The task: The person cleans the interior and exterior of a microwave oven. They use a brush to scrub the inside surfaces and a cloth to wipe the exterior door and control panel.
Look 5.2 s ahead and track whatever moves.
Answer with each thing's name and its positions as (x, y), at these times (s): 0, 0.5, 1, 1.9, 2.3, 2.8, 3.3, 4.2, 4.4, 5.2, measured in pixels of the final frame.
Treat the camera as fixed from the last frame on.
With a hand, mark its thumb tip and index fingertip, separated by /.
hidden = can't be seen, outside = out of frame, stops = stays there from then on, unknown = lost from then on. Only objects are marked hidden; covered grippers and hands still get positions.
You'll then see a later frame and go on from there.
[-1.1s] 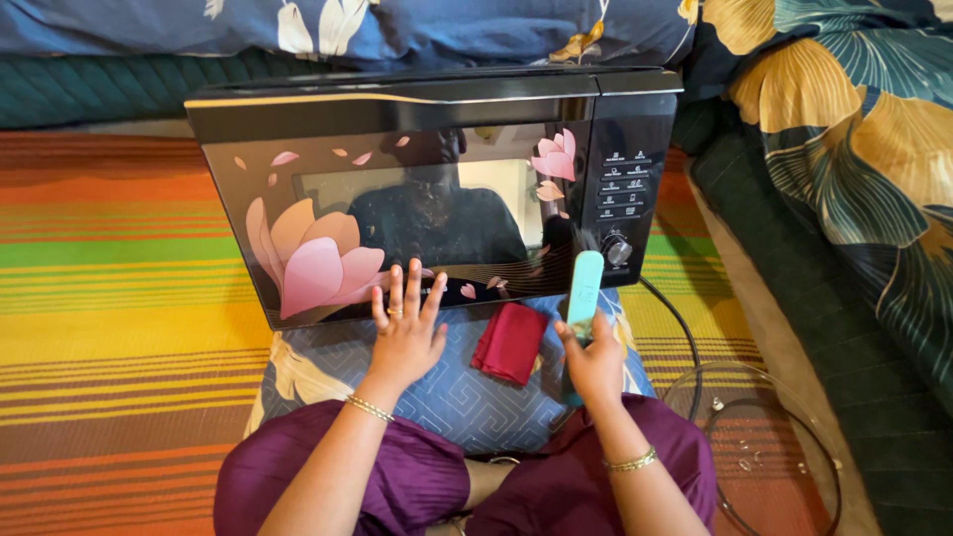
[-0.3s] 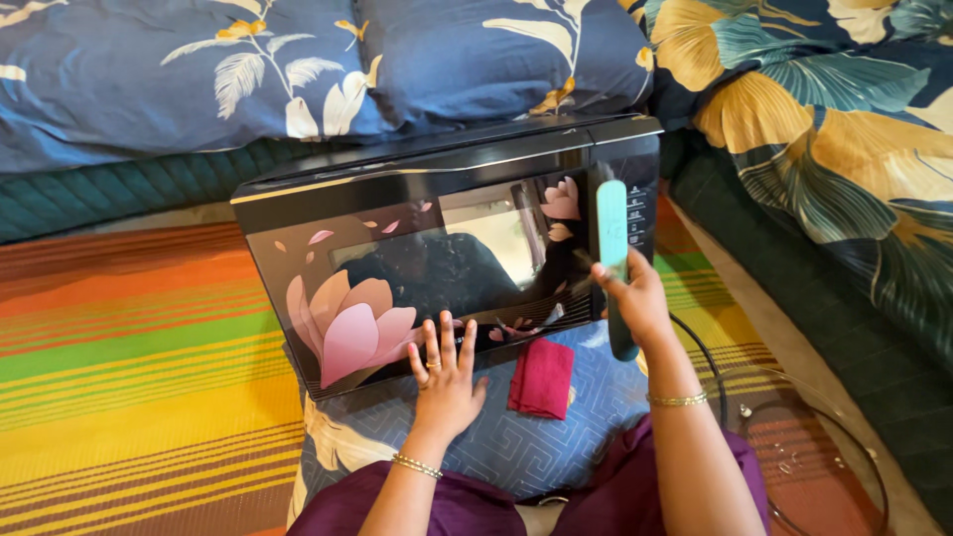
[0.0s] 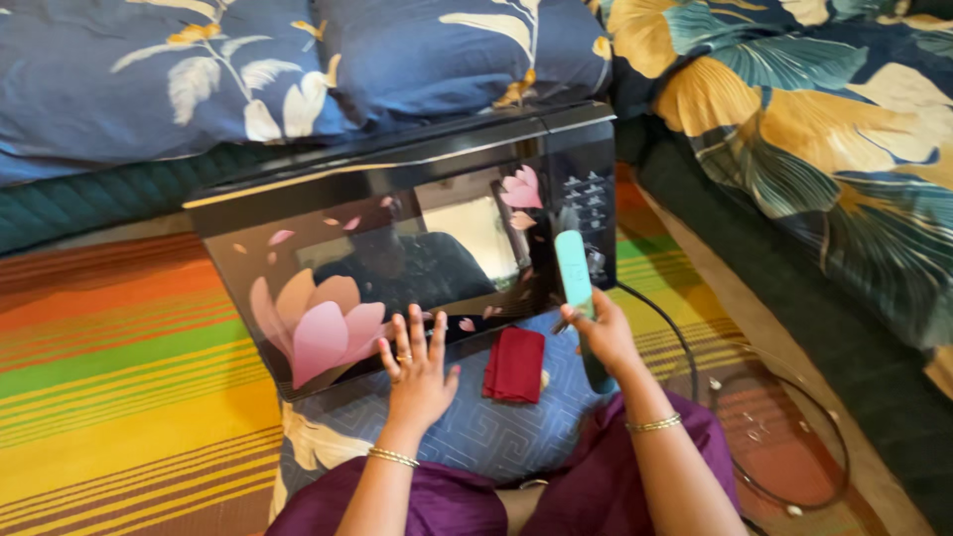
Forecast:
mint green scrub brush: (581, 302) (642, 309) (649, 299) (635, 329) stops
red cloth: (514, 365) (514, 365) (514, 365) (514, 365) (514, 365) (516, 369) (548, 276) (553, 263) stops
left hand: (457, 368)/(439, 314) (453, 368)/(439, 314) (455, 373)/(439, 317) (459, 373)/(446, 319) (457, 367)/(446, 320) (457, 364)/(450, 321) (457, 365)/(450, 322) (589, 434)/(597, 404) (666, 480)/(707, 463) outside
right hand: (564, 309)/(569, 298) (618, 319)/(625, 317) (633, 294)/(651, 302) (678, 273)/(700, 259) (542, 325)/(540, 317) (525, 358)/(533, 340) (523, 324)/(528, 295) (533, 306)/(549, 266) stops

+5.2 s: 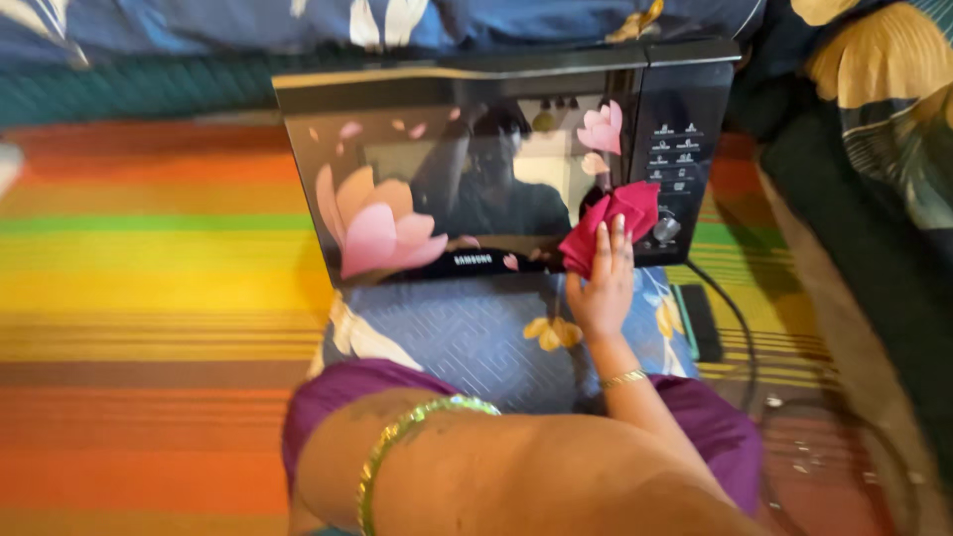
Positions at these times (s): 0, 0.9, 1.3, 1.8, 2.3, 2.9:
red cloth: (610, 225) (615, 221) (492, 256) (597, 234) (589, 230) (532, 253)
left hand: outside (439, 279)/(407, 237) (470, 295)/(435, 247) (470, 300)/(440, 252) stops
right hand: (577, 265)/(604, 225) (590, 255)/(598, 232) (499, 304)/(488, 278) (571, 269)/(583, 240) (581, 268)/(577, 244) (518, 295)/(522, 264)

